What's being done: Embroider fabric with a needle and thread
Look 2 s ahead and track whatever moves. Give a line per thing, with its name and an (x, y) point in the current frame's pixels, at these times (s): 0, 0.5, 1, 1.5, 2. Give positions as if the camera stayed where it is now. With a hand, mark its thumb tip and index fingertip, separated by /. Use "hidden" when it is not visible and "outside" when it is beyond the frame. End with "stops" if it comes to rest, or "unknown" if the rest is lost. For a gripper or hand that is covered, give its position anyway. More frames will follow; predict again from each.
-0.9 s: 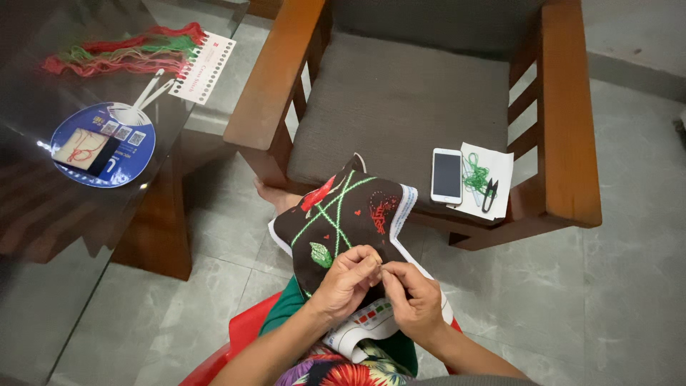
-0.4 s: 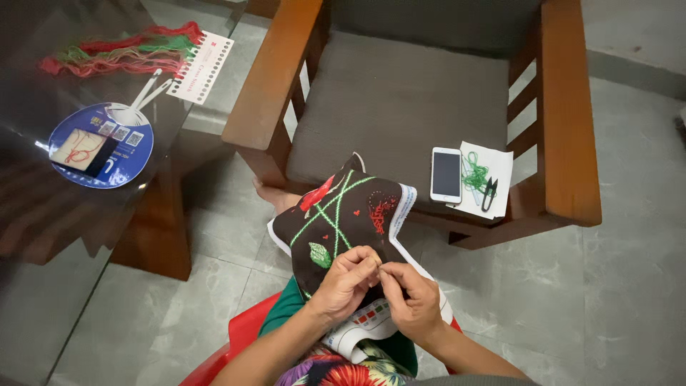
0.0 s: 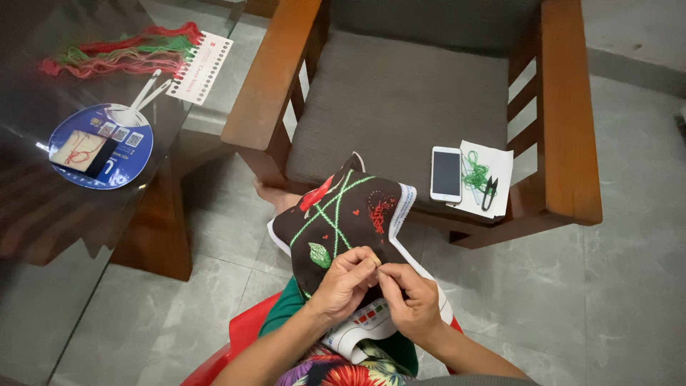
left hand: (373, 261)/(376, 267) (369, 264)/(376, 265) (372, 259)/(376, 262) (356, 241)/(381, 252) (371, 255)/(377, 258)
right hand: (383, 277)/(378, 276) (382, 277)/(377, 277) (381, 271)/(376, 280) (383, 265)/(381, 273) (394, 268)/(387, 273)

